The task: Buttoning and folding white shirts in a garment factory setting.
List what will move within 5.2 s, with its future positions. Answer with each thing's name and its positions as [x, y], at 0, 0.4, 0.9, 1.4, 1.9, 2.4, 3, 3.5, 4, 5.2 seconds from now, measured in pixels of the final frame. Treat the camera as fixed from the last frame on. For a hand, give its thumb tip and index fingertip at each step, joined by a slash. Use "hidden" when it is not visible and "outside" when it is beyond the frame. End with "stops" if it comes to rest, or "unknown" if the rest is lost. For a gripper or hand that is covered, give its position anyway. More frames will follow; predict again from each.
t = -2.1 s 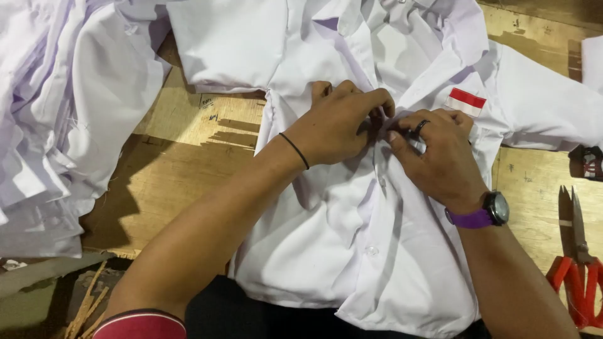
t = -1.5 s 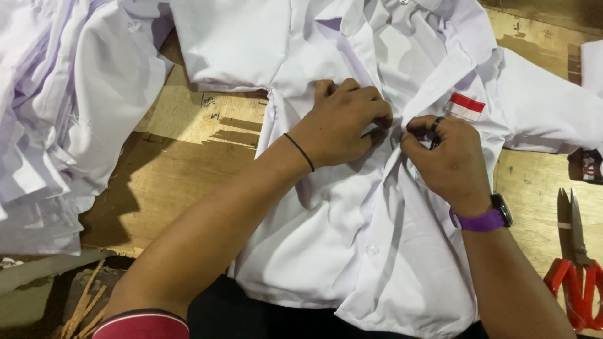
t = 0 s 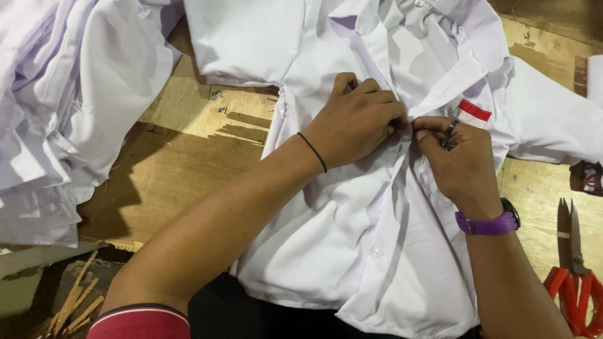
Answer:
left hand: [399, 128]/[393, 127] [399, 130]/[395, 129] [399, 129]/[395, 130] [392, 124]/[398, 129] [394, 127]/[399, 128] [395, 128]/[401, 129] [392, 129]/[406, 125] [394, 129]/[404, 126] [394, 126]/[400, 123] [379, 128]/[388, 130]
right hand: [422, 134]/[411, 125] [417, 134]/[413, 125] [412, 137]/[412, 124] [403, 136]/[418, 119] [407, 134]/[422, 120] [409, 133]/[422, 118] [413, 136]/[418, 120] [410, 135]/[420, 120] [410, 137]/[417, 125] [411, 139]/[423, 127]

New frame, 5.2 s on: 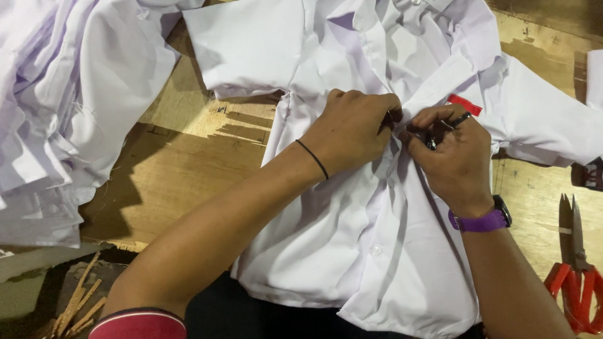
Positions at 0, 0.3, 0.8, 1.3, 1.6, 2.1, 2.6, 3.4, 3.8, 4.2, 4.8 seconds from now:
left hand: [378, 126]/[387, 128] [393, 132]/[391, 118] [385, 128]/[390, 117] [392, 130]/[391, 126] [403, 132]/[401, 136] [408, 130]/[406, 133] [408, 128]/[403, 135] [413, 130]/[413, 134] [418, 130]/[413, 132] [412, 133]/[411, 136] [411, 130]/[407, 133]
right hand: [410, 136]/[421, 125] [408, 132]/[414, 130] [430, 132]/[432, 125] [424, 132]/[424, 128] [422, 133]/[425, 130] [427, 136]/[428, 137] [426, 131]/[429, 144] [424, 132]/[427, 143] [426, 131]/[428, 140] [416, 137]/[424, 141] [421, 135]/[422, 139]

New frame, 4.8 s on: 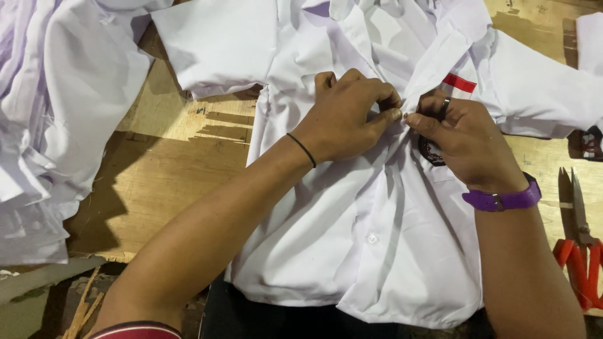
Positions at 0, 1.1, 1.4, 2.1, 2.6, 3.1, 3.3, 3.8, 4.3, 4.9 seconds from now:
left hand: [396, 113]/[393, 117] [406, 112]/[402, 113] [404, 111]/[403, 112] [374, 123]/[383, 106] [376, 118]/[375, 115] [382, 112]/[383, 119] [382, 106]/[381, 114] [376, 105]/[386, 111] [382, 110]/[391, 115] [394, 128]/[387, 111]
right hand: [408, 117]/[409, 122] [415, 114]/[418, 117] [412, 112]/[412, 117] [409, 111]/[416, 125] [412, 113]/[418, 120] [405, 113]/[409, 117] [401, 113]/[406, 114] [413, 117]/[402, 117] [401, 121]/[403, 113] [406, 117]/[401, 112]

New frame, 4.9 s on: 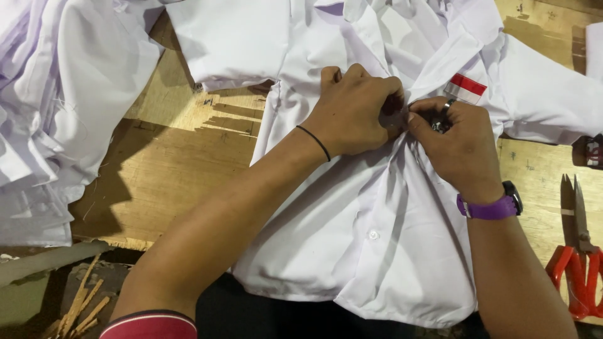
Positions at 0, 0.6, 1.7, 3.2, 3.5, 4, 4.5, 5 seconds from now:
left hand: [399, 127]/[393, 110] [388, 103]/[383, 100] [391, 106]/[401, 103] [392, 104]/[398, 103] [389, 106]/[399, 101] [388, 105]/[400, 101] [382, 107]/[387, 79] [386, 108]/[390, 86]
right hand: [412, 117]/[407, 111] [419, 112]/[420, 114] [411, 110]/[411, 110] [410, 115]/[407, 108] stops

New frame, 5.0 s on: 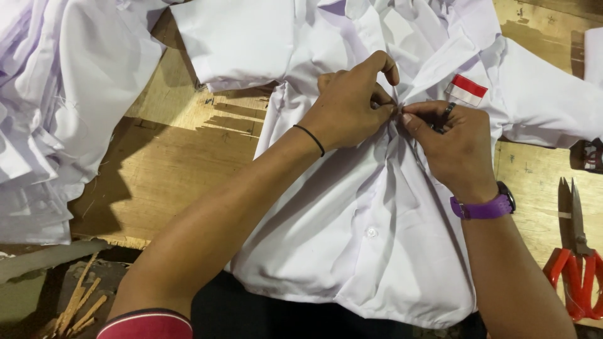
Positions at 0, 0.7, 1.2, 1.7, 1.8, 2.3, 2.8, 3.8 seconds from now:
left hand: [386, 110]/[391, 88] [396, 115]/[396, 89] [399, 110]/[398, 95] [390, 108]/[388, 79] [389, 108]/[387, 77] [389, 111]/[385, 79] [394, 113]/[383, 89] [370, 279]/[374, 249]
right hand: [404, 115]/[403, 110] [408, 117]/[404, 111] [404, 113]/[408, 108] [405, 114]/[408, 111] [406, 114]/[409, 113] [405, 116]/[406, 111] [413, 112]/[411, 97] [400, 87]/[406, 106]

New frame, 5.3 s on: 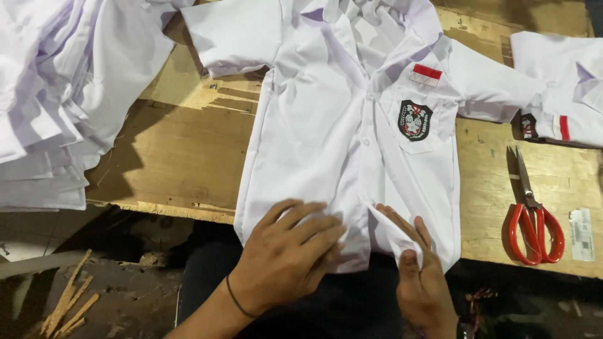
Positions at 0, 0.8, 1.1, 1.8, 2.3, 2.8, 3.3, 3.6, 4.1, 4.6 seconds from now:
white short-sleeved shirt with flag patch and badge: [364, 132] [369, 134] [369, 135] [365, 138] [360, 139] [360, 136] [362, 137] [370, 134] [381, 134] [381, 135]
left hand: [342, 243]/[343, 228] [345, 239]/[354, 202] outside/[365, 331] [339, 231]/[349, 207] [413, 74]/[393, 50] [400, 32]/[388, 36] outside/[408, 3] outside outside/[450, 10] outside
right hand: [408, 249]/[379, 209] [405, 256]/[391, 222] [419, 248]/[405, 219] [453, 218]/[471, 198] [485, 145]/[519, 133] [549, 98]/[529, 104] [545, 70]/[569, 74] [557, 80]/[545, 110] [569, 83]/[574, 93] [573, 68]/[597, 52]

